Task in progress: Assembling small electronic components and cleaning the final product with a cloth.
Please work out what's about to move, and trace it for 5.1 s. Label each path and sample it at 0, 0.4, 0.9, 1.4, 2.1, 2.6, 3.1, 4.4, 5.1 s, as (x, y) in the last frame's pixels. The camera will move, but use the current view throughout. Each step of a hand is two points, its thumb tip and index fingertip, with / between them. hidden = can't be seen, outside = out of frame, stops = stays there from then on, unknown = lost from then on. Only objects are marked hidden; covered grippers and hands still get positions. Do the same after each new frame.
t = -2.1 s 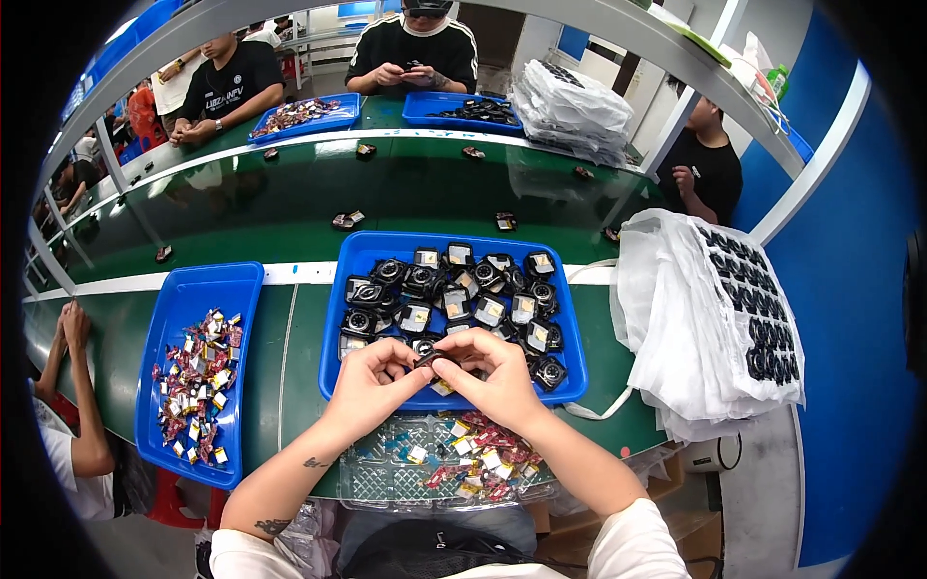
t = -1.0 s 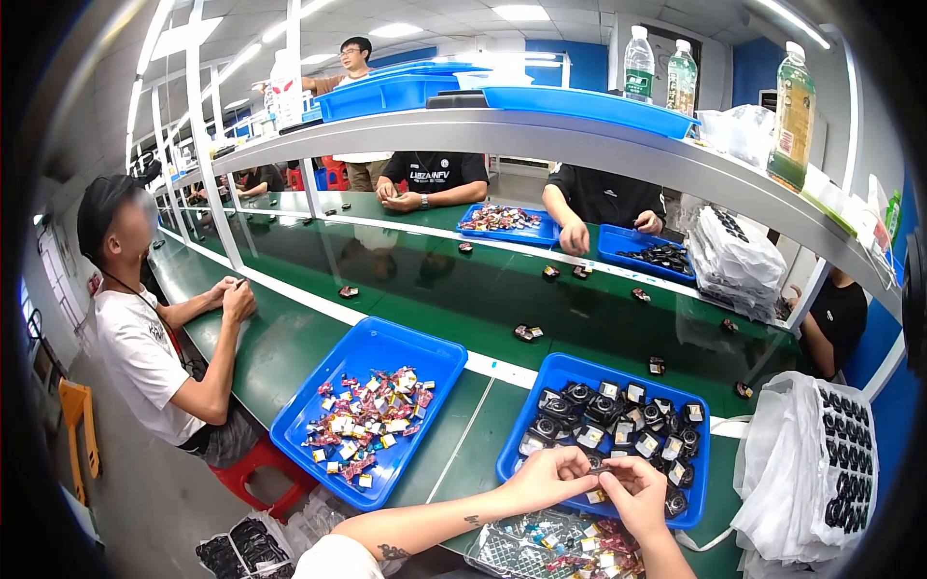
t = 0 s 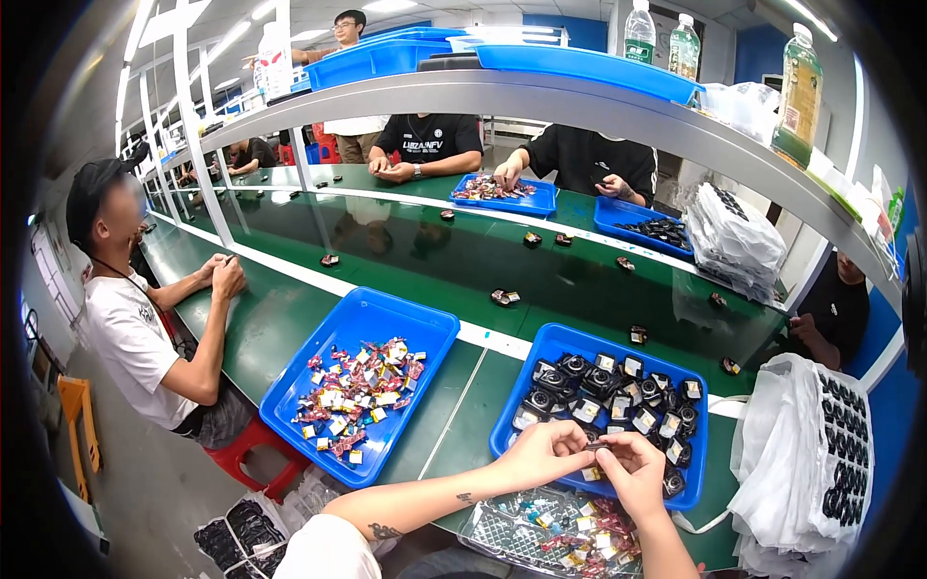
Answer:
black mini camera housing with red circuit board and battery: (594, 450) (594, 450) (593, 447) (596, 448) (600, 447) (603, 447) (605, 446) (610, 425) (609, 434)
left hand: (591, 457)/(583, 453) (592, 455)/(583, 452) (591, 457)/(582, 452) (596, 457)/(587, 451) (601, 451)/(590, 445) (604, 449)/(591, 445) (605, 448)/(591, 445) (608, 434)/(595, 429) (606, 444)/(595, 436)
right hand: (601, 453)/(604, 440) (601, 452)/(604, 440) (600, 454)/(602, 442) (603, 452)/(607, 441) (608, 445)/(611, 431) (611, 443)/(613, 429) (613, 443)/(614, 431) (617, 429)/(618, 416) (616, 432)/(617, 418)

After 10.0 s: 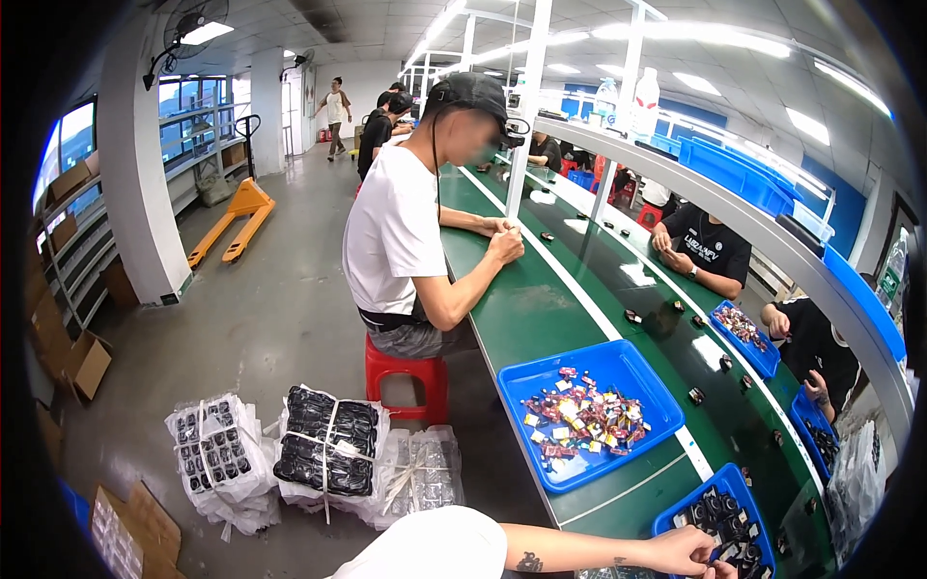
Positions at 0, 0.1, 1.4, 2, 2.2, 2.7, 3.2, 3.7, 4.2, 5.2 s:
black mini camera housing with red circuit board and battery: (710, 565) (713, 563) hidden hidden hidden hidden (687, 577) outside outside hidden
left hand: (706, 571)/(698, 562) (707, 570)/(699, 561) (711, 468)/(707, 474) (712, 475)/(706, 479) (712, 475)/(706, 480) (711, 479)/(705, 483) (698, 472)/(696, 476) (696, 473)/(693, 479) (704, 476)/(702, 481) (714, 478)/(707, 481)
right hand: (711, 569)/(716, 562) (712, 569)/(717, 562) (711, 578)/(713, 571) (709, 578)/(711, 571) (711, 577)/(712, 571) outside/(709, 573) (692, 578)/(702, 569) outside/(695, 571) outside/(703, 577) outside/(710, 571)

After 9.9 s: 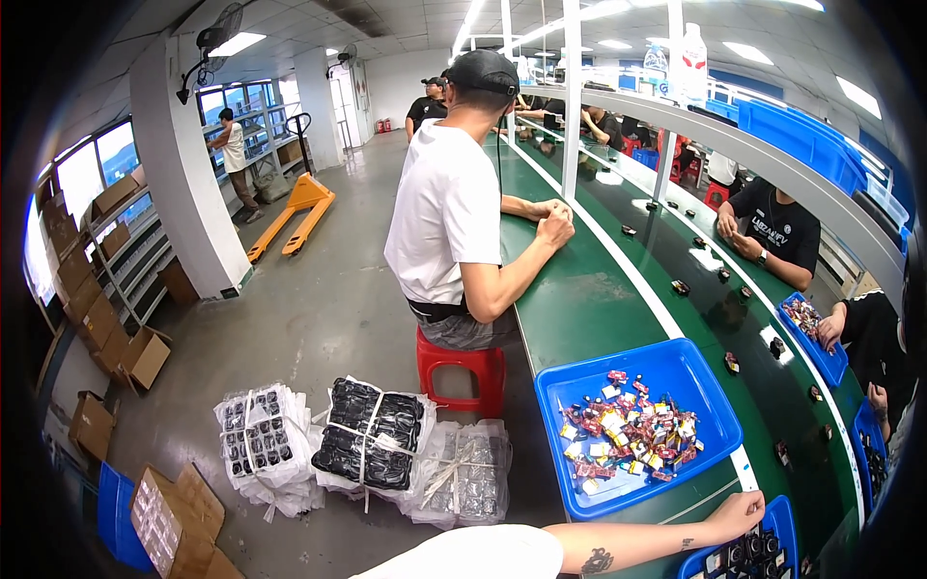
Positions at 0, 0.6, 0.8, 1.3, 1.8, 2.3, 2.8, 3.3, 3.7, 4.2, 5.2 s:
left hand: (763, 509)/(756, 512) (764, 508)/(757, 512) (763, 507)/(756, 511) (764, 507)/(758, 510) (761, 513)/(758, 518) (748, 501)/(744, 507) stops

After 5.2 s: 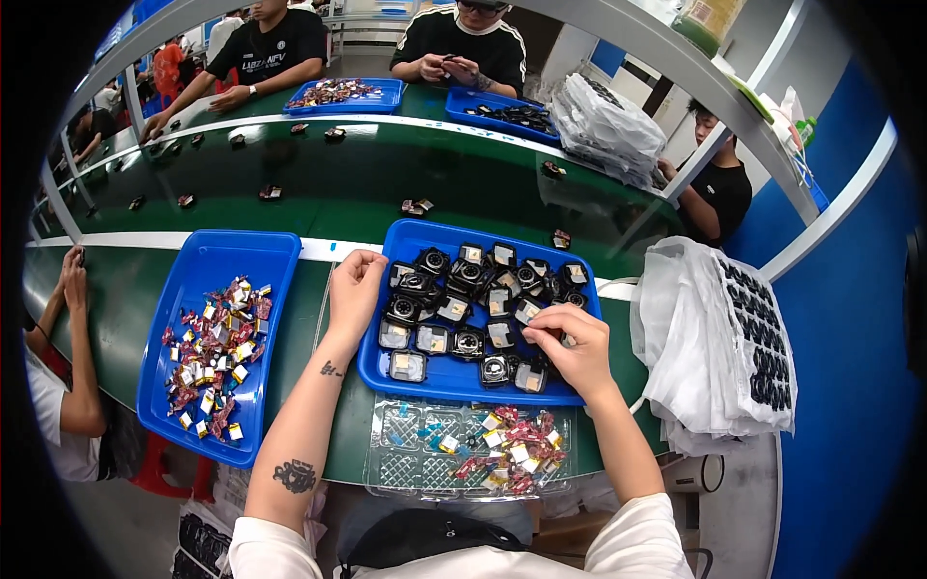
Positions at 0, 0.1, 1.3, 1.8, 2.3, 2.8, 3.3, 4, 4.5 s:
left hand: (382, 258)/(385, 262) (378, 259)/(380, 262) (489, 385)/(490, 372) (488, 382)/(488, 373) (487, 388)/(487, 379) (486, 386)/(483, 383) (487, 390)/(483, 384) stops
right hand: (530, 330)/(534, 325) (533, 333)/(536, 325) (506, 384)/(502, 369) (506, 379)/(504, 371) (501, 388)/(506, 382) (500, 390)/(506, 383) (501, 391)/(504, 385) (506, 399)/(503, 389) (506, 397)/(504, 392)

